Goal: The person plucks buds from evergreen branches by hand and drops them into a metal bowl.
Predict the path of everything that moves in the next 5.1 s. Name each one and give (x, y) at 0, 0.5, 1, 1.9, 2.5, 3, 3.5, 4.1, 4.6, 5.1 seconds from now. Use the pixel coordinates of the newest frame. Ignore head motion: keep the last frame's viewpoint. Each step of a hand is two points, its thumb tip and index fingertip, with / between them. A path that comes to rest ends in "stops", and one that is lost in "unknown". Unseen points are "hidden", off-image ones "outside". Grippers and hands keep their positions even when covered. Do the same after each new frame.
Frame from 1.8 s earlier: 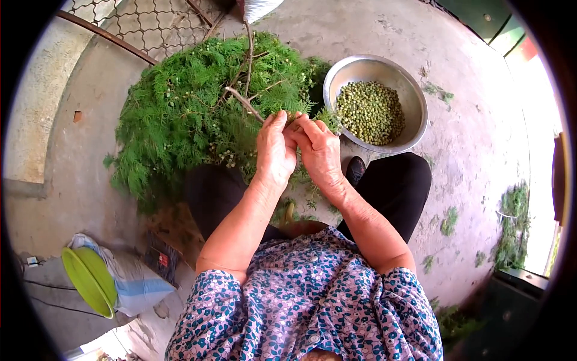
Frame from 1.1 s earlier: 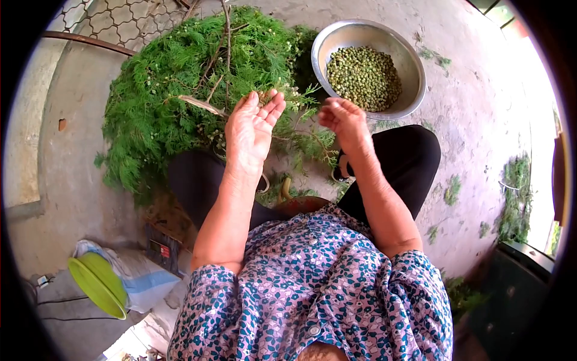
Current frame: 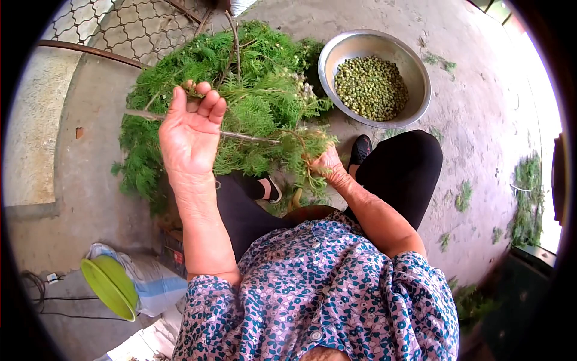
evergreen branch with buds: (266, 126) (295, 153) (314, 148) (293, 116) (293, 127) (295, 134) (300, 141) (303, 160) (305, 169) (303, 173)
left hand: (174, 94)/(189, 86) (265, 123)/(269, 115) (302, 144)/(303, 129) (282, 106)/(291, 104) (260, 131)/(249, 121) (290, 124)/(290, 118) (293, 122)/(301, 119) (304, 141)/(306, 135) (304, 153)/(305, 143) (302, 155)/(307, 147)
right hand: (305, 155)/(302, 138) (312, 144)/(309, 138) (300, 150)/(298, 147) (307, 137)/(308, 124) (292, 144)/(297, 137) (292, 151)/(295, 144) (290, 158)/(295, 158) (326, 120)/(322, 107) (315, 131)/(310, 131) (322, 120)/(312, 133)

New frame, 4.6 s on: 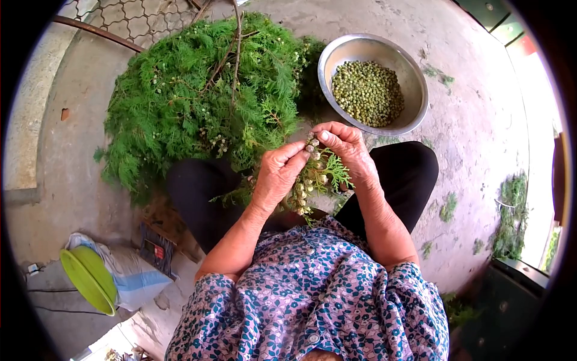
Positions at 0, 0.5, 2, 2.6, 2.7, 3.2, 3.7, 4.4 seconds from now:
evergreen branch with buds: (305, 173) (303, 178) (300, 178) (290, 165) (292, 164) (294, 170) stops
left hand: (305, 156)/(307, 146) (304, 159)/(308, 150) (302, 153)/(303, 151) (288, 136)/(288, 129) (287, 139)/(285, 128) (294, 140)/(294, 136) (306, 158)/(304, 155) (299, 157)/(301, 153)
right hand: (321, 135)/(313, 134) (330, 124)/(317, 136) (309, 151)/(305, 139) (391, 92)/(370, 90) (374, 96)/(361, 95) (302, 148)/(301, 141) (309, 137)/(304, 143) (328, 131)/(320, 126)

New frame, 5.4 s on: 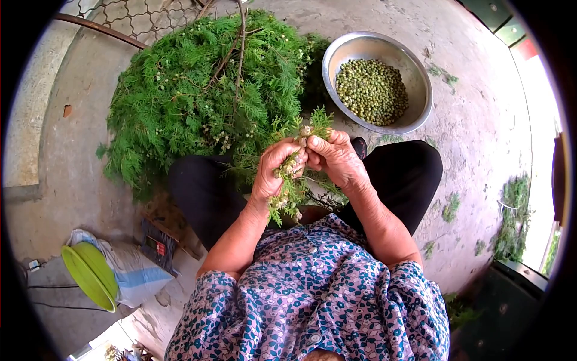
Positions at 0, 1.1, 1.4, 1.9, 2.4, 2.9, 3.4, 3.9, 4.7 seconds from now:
evergreen branch with buds: (292, 168) (293, 166) (293, 166) (295, 169) (282, 161) (278, 157) (290, 156) (297, 157) (290, 164)
left hand: (294, 145)/(304, 153) (298, 140)/(304, 147) (294, 136)/(300, 137) (304, 144)/(308, 152) (270, 127)/(281, 131) (265, 117)/(273, 122) (282, 123)/(284, 121) (305, 140)/(303, 126) (299, 135)/(302, 131)
right hand: (311, 136)/(306, 143) (319, 138)/(314, 141) (321, 136)/(320, 131) (325, 122)/(320, 135) (416, 89)/(400, 86) (301, 145)/(298, 138) (303, 131)/(302, 129) (314, 127)/(312, 124) (329, 117)/(322, 121)

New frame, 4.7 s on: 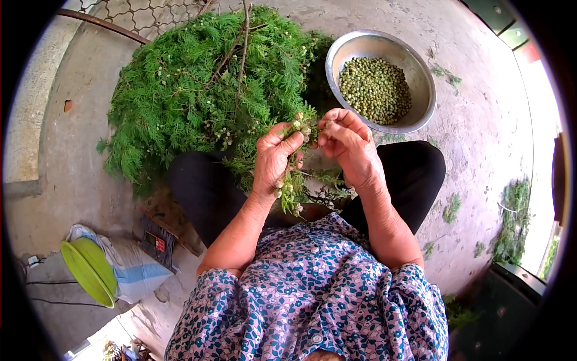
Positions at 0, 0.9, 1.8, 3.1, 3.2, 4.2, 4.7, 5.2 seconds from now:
evergreen branch with buds: (293, 162) (297, 169) (298, 168) (296, 160) (298, 160) (276, 157) (282, 156) (296, 158)
left hand: (303, 133)/(306, 129) (313, 146)/(316, 142) (314, 145)/(312, 138) (301, 130)/(302, 129) (302, 131)/(303, 128) (268, 115)/(275, 117) (288, 122)/(288, 123) (296, 136)/(297, 128)
right hand: (334, 115)/(327, 119) (328, 129)/(319, 128) (327, 123)/(323, 124) (311, 141)/(312, 137) (304, 145)/(308, 136) (410, 91)/(398, 92) (287, 160)/(281, 148) (301, 137)/(303, 140)

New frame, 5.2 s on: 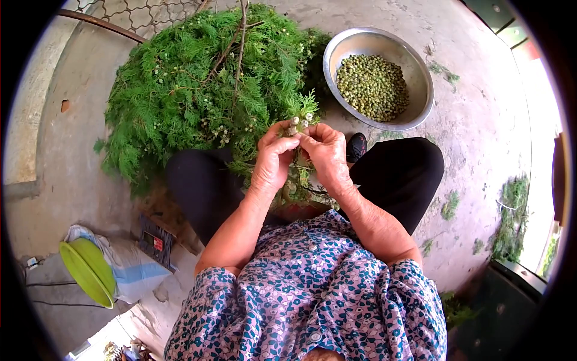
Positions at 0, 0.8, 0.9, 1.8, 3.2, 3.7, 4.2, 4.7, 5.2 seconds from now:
evergreen branch with buds: (294, 155) (298, 151) (299, 151) (302, 156) (298, 159) (298, 161) (299, 165) (304, 168) (293, 144)
left hand: (293, 133)/(295, 124) (301, 137)/(302, 128) (303, 138)/(301, 129) (300, 137)/(300, 137) (309, 143)/(305, 145) (310, 150)/(307, 150) (311, 157)/(308, 157) (314, 161)/(313, 163) (286, 119)/(288, 123)
right hand: (299, 134)/(300, 137) (313, 131)/(309, 132) (314, 132)/(310, 134) (314, 132)/(311, 129) (333, 122)/(328, 118) (320, 134)/(315, 141) (318, 142)/(310, 138) (315, 141)/(313, 149) (399, 73)/(393, 72)

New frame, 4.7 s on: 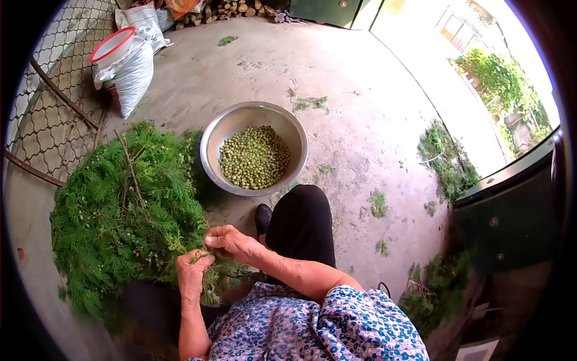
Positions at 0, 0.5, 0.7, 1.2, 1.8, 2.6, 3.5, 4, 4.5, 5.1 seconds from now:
evergreen branch with buds: (207, 266) (191, 253) (175, 246) (166, 232) (179, 238) (178, 231) (190, 234) (169, 224) (147, 206) (135, 183)
left hand: (211, 258)/(211, 260) (177, 238)/(180, 240) (156, 229)/(161, 230) (135, 210)/(138, 210) (163, 215)/(159, 209) (187, 227)/(182, 217) (179, 227)/(183, 225) (143, 203)/(147, 202) (121, 183)/(123, 182) (127, 166)/(129, 166)
right hand: (204, 244)/(207, 249) (243, 152)/(242, 152) (259, 137)/(259, 133) (220, 227)/(216, 217) (199, 225)/(199, 224) (191, 217)/(189, 218) (192, 227)/(182, 213) (155, 202)/(149, 186) (127, 181)/(125, 168) (136, 151)/(135, 148)

